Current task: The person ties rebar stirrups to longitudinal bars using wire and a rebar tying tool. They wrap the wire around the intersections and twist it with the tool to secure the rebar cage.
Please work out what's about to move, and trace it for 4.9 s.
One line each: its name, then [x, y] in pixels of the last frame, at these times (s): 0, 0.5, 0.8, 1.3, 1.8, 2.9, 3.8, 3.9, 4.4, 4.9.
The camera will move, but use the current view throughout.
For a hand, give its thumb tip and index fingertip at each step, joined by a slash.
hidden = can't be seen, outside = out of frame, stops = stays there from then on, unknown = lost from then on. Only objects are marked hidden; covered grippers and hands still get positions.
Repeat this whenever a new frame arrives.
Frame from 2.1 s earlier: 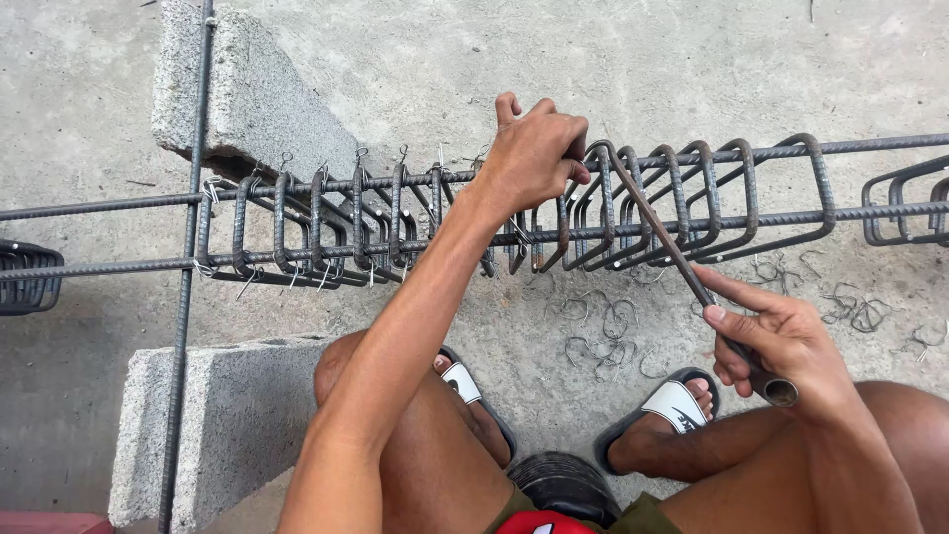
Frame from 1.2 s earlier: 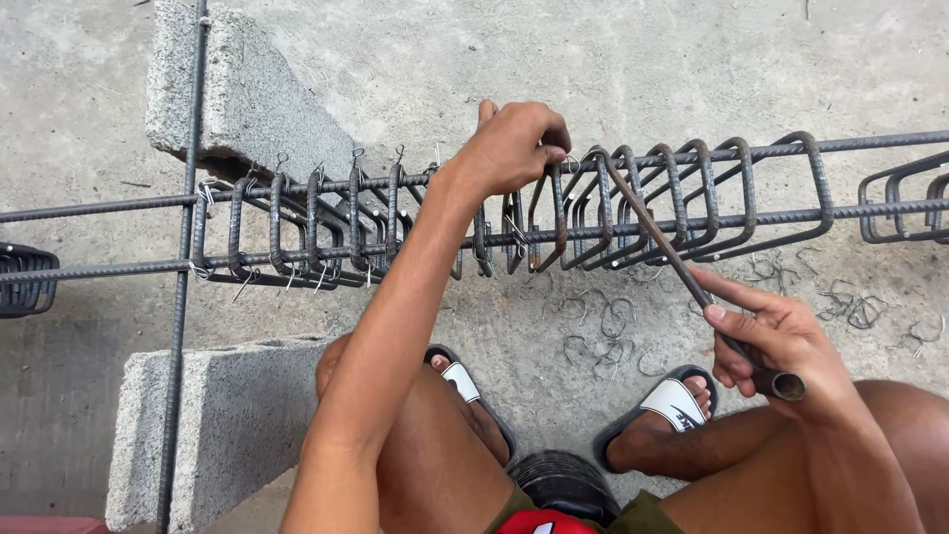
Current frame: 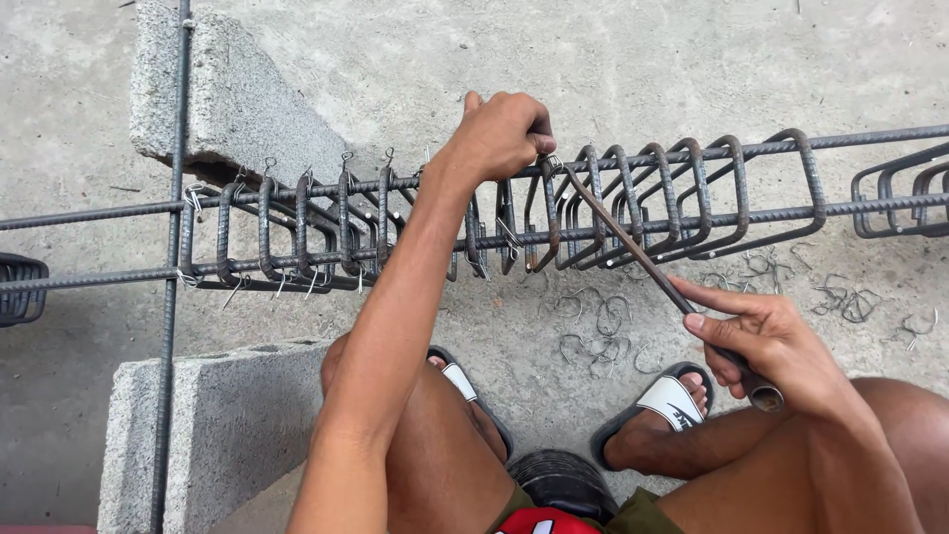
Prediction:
T-handled rebar tying hook: [660, 277] [651, 268] [666, 254] [663, 253] [665, 257] [657, 244] [542, 249] [539, 252] [657, 235] [740, 187]
twisted tie wire: [558, 163] [555, 156] [557, 158] [559, 163] [558, 166] [536, 156] stops
left hand: [553, 146]/[546, 152] [551, 141]/[541, 153] [594, 166]/[536, 153] [565, 172]/[537, 166] [558, 175]/[535, 174] [532, 117]/[511, 129] [480, 108]/[470, 107] [480, 108]/[471, 109] [559, 133]/[529, 139] [596, 355]/[600, 346]
right hand: [697, 327]/[668, 287] [688, 319]/[666, 279] [694, 302]/[676, 264] [693, 304]/[676, 265] [693, 307]/[676, 268] [683, 304]/[674, 257] [543, 311]/[553, 270] [543, 315]/[552, 272] [667, 311]/[671, 255] [752, 243]/[765, 205]

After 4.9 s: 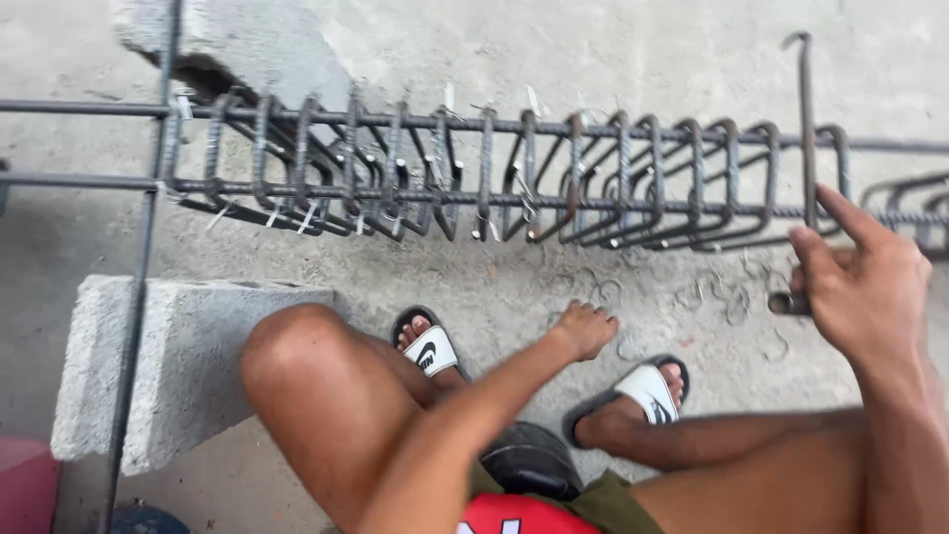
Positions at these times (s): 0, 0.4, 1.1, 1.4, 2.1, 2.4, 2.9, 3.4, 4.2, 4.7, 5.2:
T-handled rebar tying hook: [810, 175] [781, 173] [778, 165] [775, 175] [760, 142] stops
bunch of tie wires: [590, 304] [590, 304] [573, 313] [598, 311] [726, 265] [705, 214] [678, 205] [692, 202] [683, 226] [709, 182] [689, 211]
left hand: [595, 334]/[601, 326] [583, 314]/[580, 309] [559, 339]/[569, 331] [594, 330]/[590, 321] [716, 268]/[696, 282] [699, 199]/[695, 211] [653, 191]/[636, 228] [680, 173]/[649, 217] [661, 213]/[616, 242] [699, 176]/[663, 229] [663, 202]/[642, 237]
right hand: [804, 238]/[825, 201] [783, 235]/[795, 192] [767, 241]/[791, 188] [754, 245]/[783, 190] [824, 176]/[859, 146] [794, 192]/[812, 141] [680, 202]/[667, 202] [686, 208]/[642, 232] [647, 231]/[660, 283] [686, 182]/[659, 233] [674, 214]/[673, 263]

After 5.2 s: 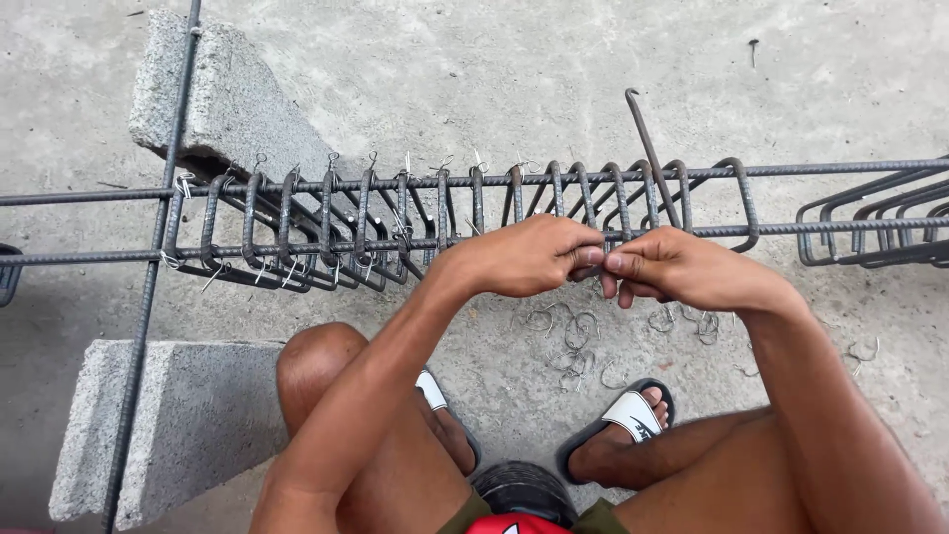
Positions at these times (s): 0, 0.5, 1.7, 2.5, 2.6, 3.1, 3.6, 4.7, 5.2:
bunch of tie wires: [605, 261] [597, 258] [586, 234] [610, 245] [611, 246] [607, 228] [595, 220] [612, 235] [605, 224]
left hand: [597, 253]/[585, 285] [587, 247]/[575, 279] [576, 232]/[574, 243] [612, 226]/[591, 246] [614, 225]/[594, 247] [605, 211]/[596, 232] [585, 199]/[585, 212] [595, 220]/[611, 249] [585, 215]/[616, 254]
right hand: [609, 262]/[617, 306] [604, 255]/[617, 304] [600, 247]/[599, 256] [626, 249]/[618, 280] [627, 250]/[622, 282] [625, 232]/[614, 251] [612, 214]/[618, 202] [630, 212]/[642, 223] [657, 200]/[638, 201]

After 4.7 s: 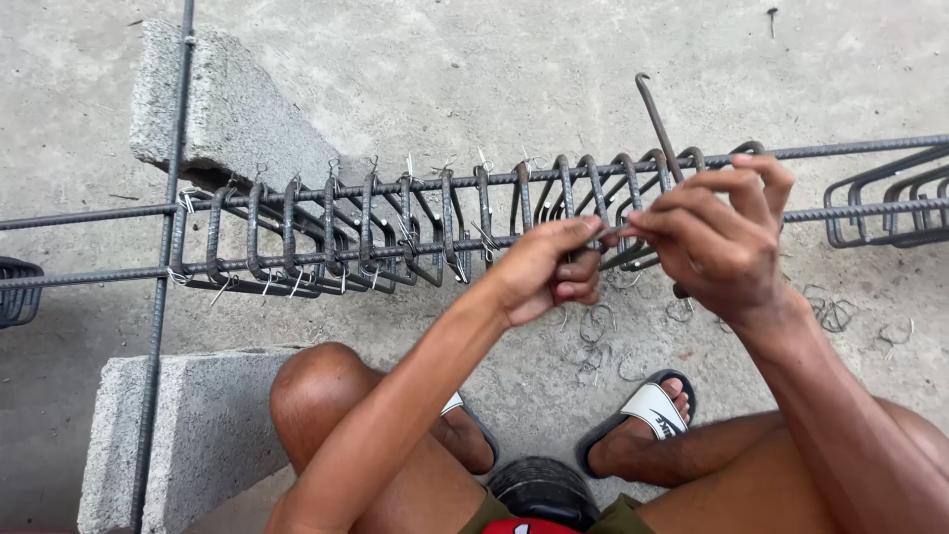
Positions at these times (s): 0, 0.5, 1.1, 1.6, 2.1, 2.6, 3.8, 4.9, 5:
bunch of tie wires: [611, 231] [603, 221] [611, 266] [611, 259] [594, 252] [588, 245] [602, 223] [599, 207] [595, 206]
left hand: [592, 217]/[611, 246] [582, 212]/[615, 253] [606, 273]/[578, 309] [597, 263]/[585, 299] [585, 255]/[575, 270] [575, 246]/[569, 266] [591, 217]/[592, 256] [580, 165]/[595, 195] [582, 166]/[594, 200]
right hand: [629, 207]/[643, 217] [659, 192]/[637, 194] [654, 239]/[634, 240] [652, 241]/[637, 230] [605, 246]/[633, 239] [602, 232]/[633, 238] [620, 221]/[628, 224] [608, 222]/[606, 242] [609, 229]/[604, 239]

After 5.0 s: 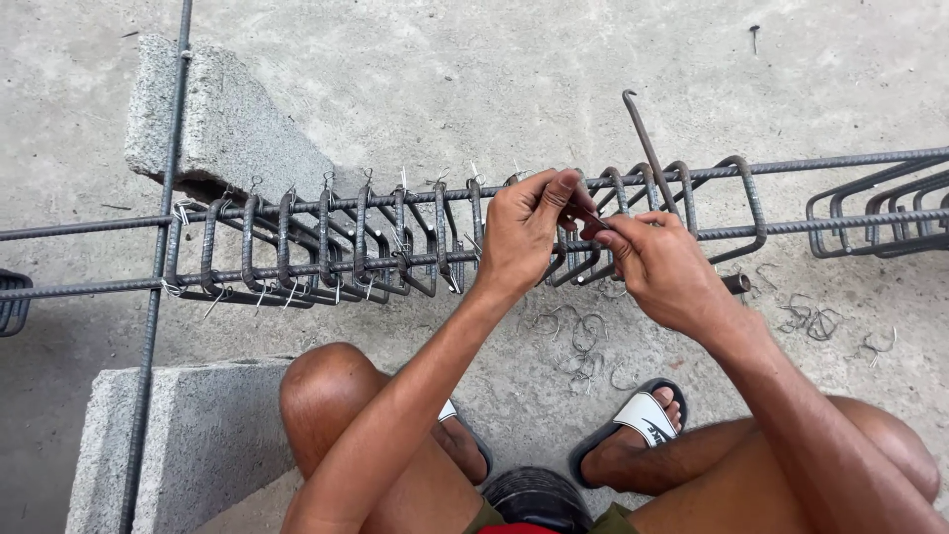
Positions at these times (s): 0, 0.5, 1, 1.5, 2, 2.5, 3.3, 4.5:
bunch of tie wires: [589, 214] [567, 228] [580, 213] [576, 216] [573, 229] [579, 225] [575, 220] [584, 207]
left hand: [576, 175]/[588, 208] [561, 172]/[576, 218] [560, 175]/[582, 208] [548, 170]/[580, 212] [543, 169]/[570, 217] [557, 166]/[586, 214] [552, 173]/[578, 214] [560, 168]/[585, 191]
right hand: [603, 236]/[598, 246] [594, 259]/[590, 262] [603, 228]/[614, 241] [604, 226]/[602, 264] [606, 255]/[596, 280] [608, 237]/[605, 279] [595, 230]/[607, 253] [604, 241]/[600, 238]

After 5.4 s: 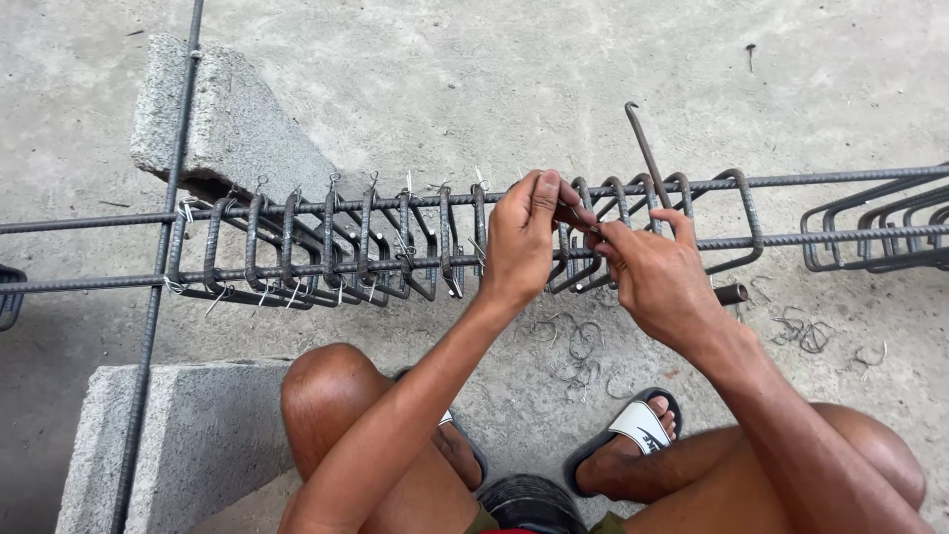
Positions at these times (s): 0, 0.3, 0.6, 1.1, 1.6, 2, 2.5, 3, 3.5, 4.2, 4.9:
bunch of tie wires: [578, 217] [575, 224] [572, 232] [580, 218] [590, 217] [579, 206] [562, 198] [565, 184] [497, 169] hidden hidden
single tie wire: hidden hidden hidden hidden hidden hidden [603, 223] [612, 222] [589, 318] [549, 273] [540, 274]
left hand: [548, 171]/[580, 200] [549, 175]/[574, 210] [552, 180]/[573, 217] [557, 174]/[582, 205] [564, 181]/[592, 209] [552, 169]/[583, 195] [524, 157]/[562, 184] [538, 147]/[572, 174] [502, 178]/[501, 190] [514, 223]/[525, 225] [501, 241]/[511, 229]
right hand: [598, 246]/[599, 243] [594, 257]/[595, 252] [595, 269]/[596, 273] [599, 249]/[622, 258] [603, 234]/[621, 266] [599, 224]/[610, 254] [610, 228]/[610, 250] [623, 220]/[627, 221] [612, 339]/[603, 347] [560, 290]/[551, 292] [558, 286]/[553, 304]

